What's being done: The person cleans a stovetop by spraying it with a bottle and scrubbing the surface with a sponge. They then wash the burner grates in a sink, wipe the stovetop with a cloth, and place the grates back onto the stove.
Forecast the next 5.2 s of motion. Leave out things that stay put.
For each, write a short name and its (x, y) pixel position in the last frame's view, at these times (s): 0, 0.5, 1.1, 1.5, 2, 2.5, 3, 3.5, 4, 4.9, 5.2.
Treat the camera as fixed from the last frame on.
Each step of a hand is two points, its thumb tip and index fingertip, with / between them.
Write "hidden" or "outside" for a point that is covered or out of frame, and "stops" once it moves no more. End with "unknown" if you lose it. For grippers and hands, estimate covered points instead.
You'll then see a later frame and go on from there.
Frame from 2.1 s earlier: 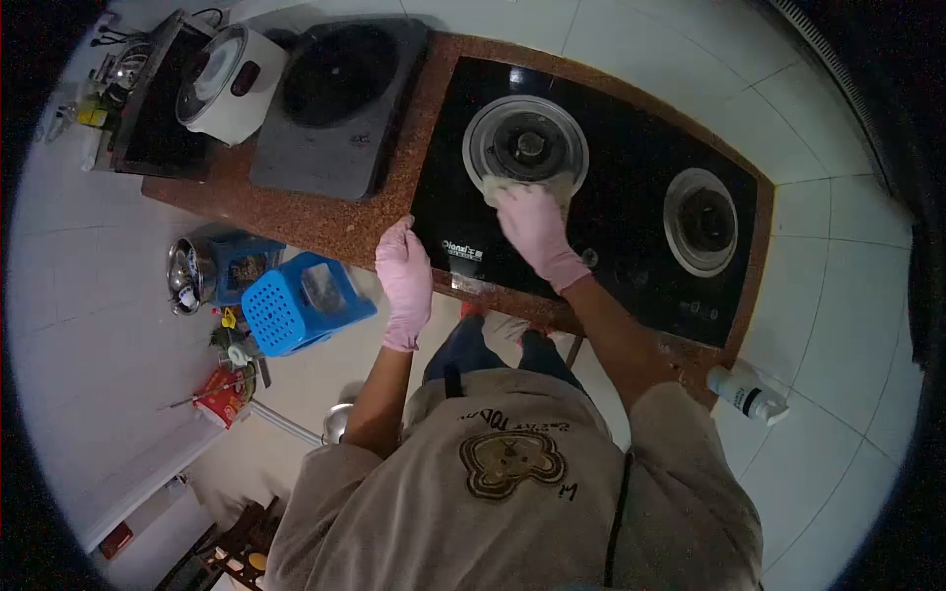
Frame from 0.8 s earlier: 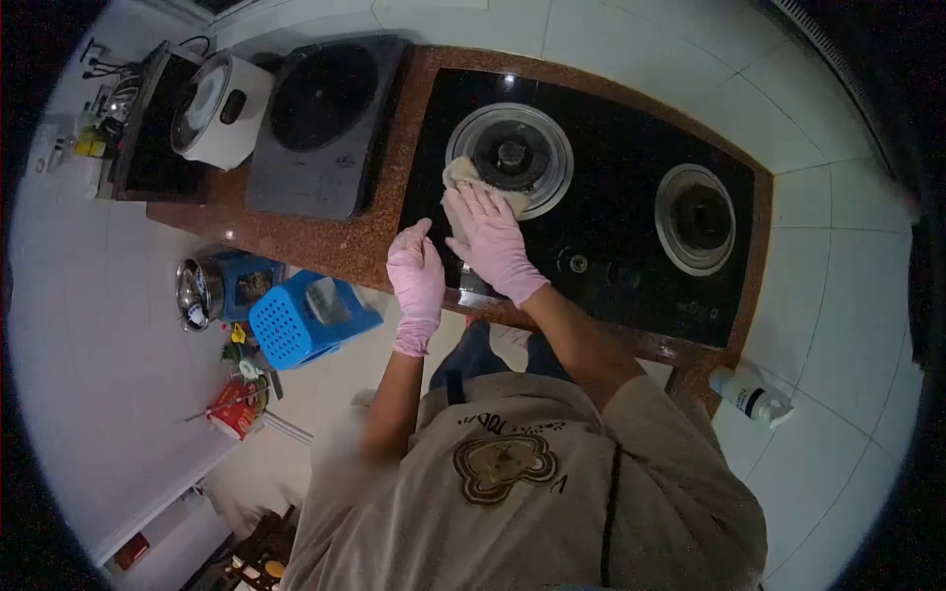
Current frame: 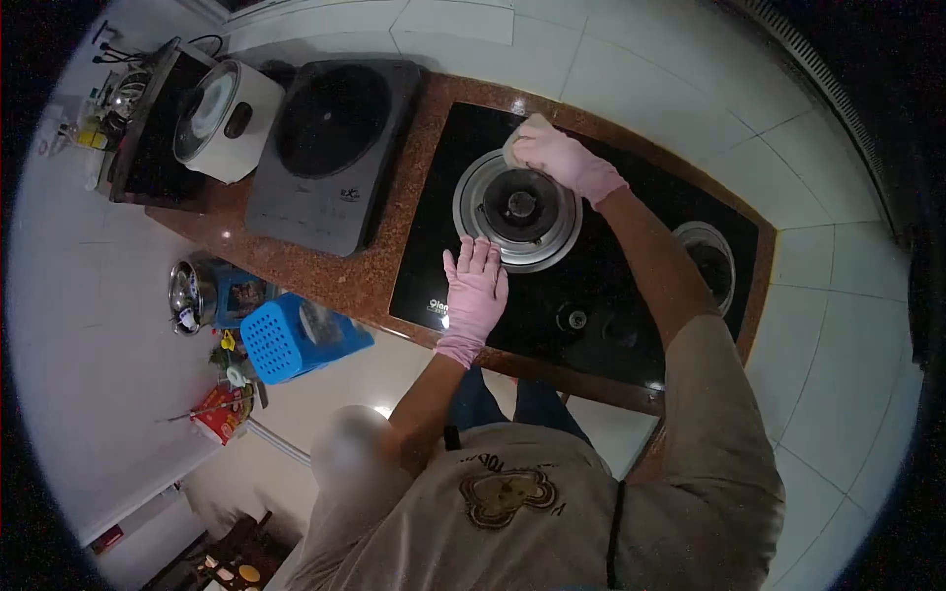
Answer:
beige cleaning cloth: (525, 140) (476, 151) (556, 170) (568, 283) (606, 202) (590, 237) (589, 233) (582, 206) (579, 185) (699, 207) (745, 234)
right hand: (529, 164)/(522, 160) (489, 156)/(478, 156) (547, 170)/(547, 149) (570, 264)/(579, 270) (608, 189)/(615, 176) (581, 246)/(581, 240) (574, 234)/(579, 215) (578, 200)/(574, 185) (569, 184)/(568, 174) (693, 197)/(695, 180) (735, 240)/(745, 226)

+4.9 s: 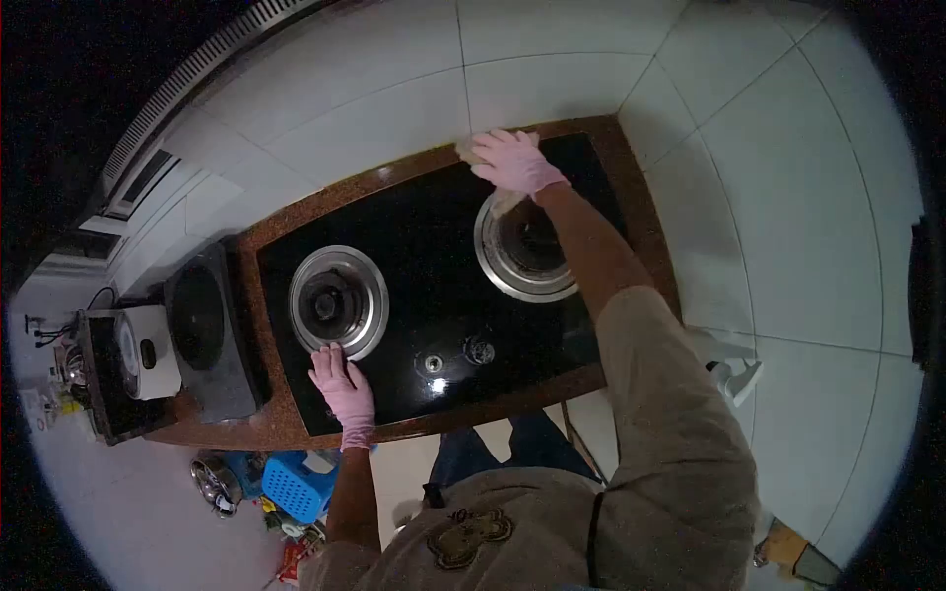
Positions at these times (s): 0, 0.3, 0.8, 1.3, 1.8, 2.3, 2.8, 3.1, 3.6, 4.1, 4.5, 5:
beige cleaning cloth: (495, 170) (570, 150) (556, 185) (574, 270) (513, 305) (570, 290) (586, 207) (514, 178) (494, 174) (504, 294) (523, 296) (576, 274)
right hand: (478, 169)/(475, 149) (562, 165)/(566, 142) (562, 192)/(559, 173) (579, 261)/(588, 236) (507, 307)/(514, 293) (549, 310)/(562, 289) (592, 204)/(589, 196) (521, 196)/(525, 194) (488, 204)/(499, 179) (505, 319)/(512, 310) (515, 328)/(516, 309) (570, 297)/(570, 289)

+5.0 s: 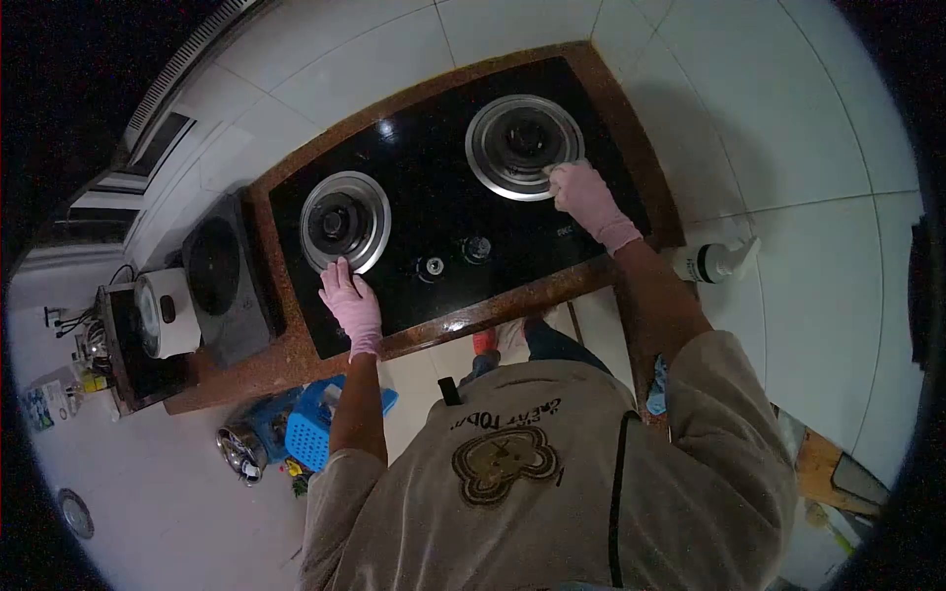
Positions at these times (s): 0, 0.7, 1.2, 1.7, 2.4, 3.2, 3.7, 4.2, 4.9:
beige cleaning cloth: (563, 176) (512, 204) (512, 214) stops
dark scouring sponge: hidden hidden hidden hidden (738, 450) (732, 456) (728, 425) (721, 439) (721, 422)
left hand: (357, 278)/(343, 258) (357, 275)/(346, 257) (353, 271)/(342, 254) (345, 277)/(331, 257) (748, 451)/(732, 431) (722, 451)/(723, 440) (728, 416)/(714, 418) (732, 424)/(722, 424) (732, 410)/(732, 406)
right hand: (558, 193)/(557, 186) (490, 232)/(485, 198) (709, 398)/(712, 395) (720, 409)/(726, 402) (736, 456)/(739, 460) (756, 462)/(757, 460) (744, 431)/(734, 427) (732, 444)/(738, 435) (727, 427)/(724, 423)

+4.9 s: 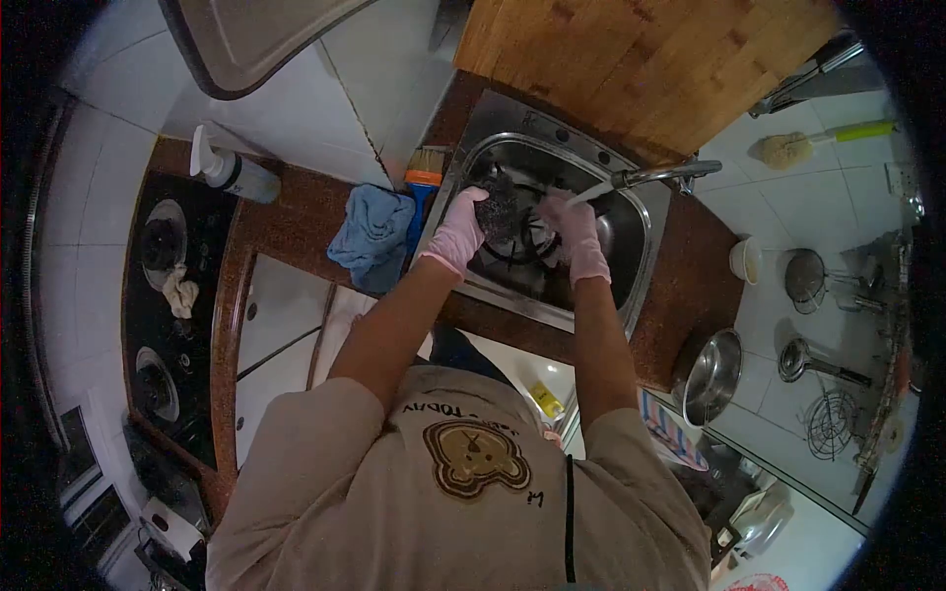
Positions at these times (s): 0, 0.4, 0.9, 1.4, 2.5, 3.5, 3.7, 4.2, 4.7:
white spray bottle: (234, 171) (234, 171) (234, 171) (234, 171) (234, 171) (227, 178) (190, 250) (196, 267) (230, 200)
dark scouring sponge: (498, 210) (527, 204) (555, 203) (548, 238) hidden (143, 318) (156, 302) stops
left hand: (485, 189)/(494, 185) (518, 189)/(520, 201) (564, 197)/(532, 176) (565, 209)/(559, 195) (481, 245)/(487, 223) (145, 315)/(138, 312) (164, 299)/(156, 296) (167, 298)/(155, 297) (153, 298)/(146, 296)
right hand: (541, 201)/(541, 202) (531, 206)/(539, 185) (536, 209)/(534, 220) (683, 182)/(687, 168) (501, 281)/(501, 267) (188, 172)/(190, 144) (151, 259)/(148, 255) (149, 284)/(155, 266) (183, 187)/(185, 165)

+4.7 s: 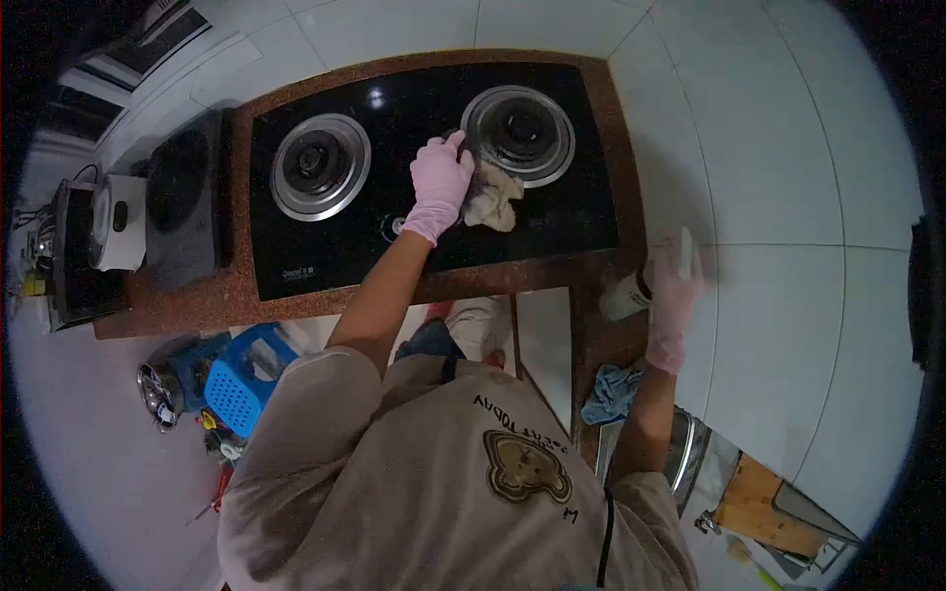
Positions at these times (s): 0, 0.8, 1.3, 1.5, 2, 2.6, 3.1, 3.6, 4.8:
beige cleaning cloth: (492, 197) (513, 198) (560, 214) (551, 218) (552, 218) (550, 218) (552, 217) (552, 219) (582, 224)
white spray bottle: (643, 285) (673, 311) stops
dark scouring sponge: (460, 148) (479, 149) (495, 168) (474, 127) (483, 160) (473, 124) (481, 100) (494, 174) (507, 189)
left hand: (468, 154)/(460, 134) (500, 171)/(491, 149) (495, 167)/(485, 150) (487, 140)/(481, 125) (486, 162)/(485, 145) (486, 136)/(486, 117) (486, 115)/(489, 97) (505, 181)/(498, 156) (470, 189)/(479, 167)
right hand: (665, 246)/(677, 233) (487, 227)/(492, 205) (568, 221)/(579, 204) (555, 234)/(562, 203) (553, 230)/(563, 198) (553, 231)/(565, 197) (555, 232)/(566, 198) (552, 233)/(565, 200) (516, 183)/(521, 176)

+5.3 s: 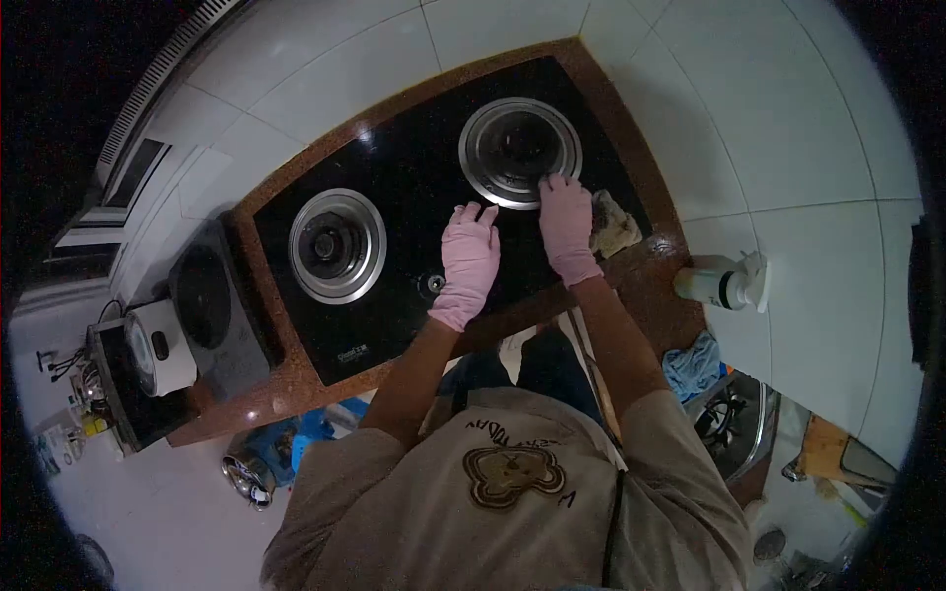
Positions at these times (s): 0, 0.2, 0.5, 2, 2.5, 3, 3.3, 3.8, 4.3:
beige cleaning cloth: (612, 225) (612, 225) (612, 225) (612, 225) (612, 225) (612, 225) (612, 225) (612, 225) (572, 141)
dark scouring sponge: (562, 185) (580, 198) (547, 187) (587, 158) (593, 168) (588, 172) (584, 154) (626, 132) (623, 129)
black burner ring: (522, 145) (522, 145) (522, 145) (522, 145) (530, 146) (467, 145) (439, 226) (414, 261) (415, 277)
left hand: (493, 228)/(493, 208) (492, 229)/(493, 209) (491, 233)/(493, 211) (495, 235)/(491, 207) (542, 182)/(542, 104) (498, 183)/(472, 92) (476, 255)/(429, 173) (455, 283)/(399, 211) (453, 298)/(395, 231)
right hand: (543, 196)/(542, 187) (535, 192)/(533, 187) (526, 193)/(527, 189) (564, 185)/(563, 183) (570, 181)/(567, 172) (564, 185)/(560, 176) (567, 143)/(565, 144) (607, 140)/(608, 134) (556, 137)/(560, 121)

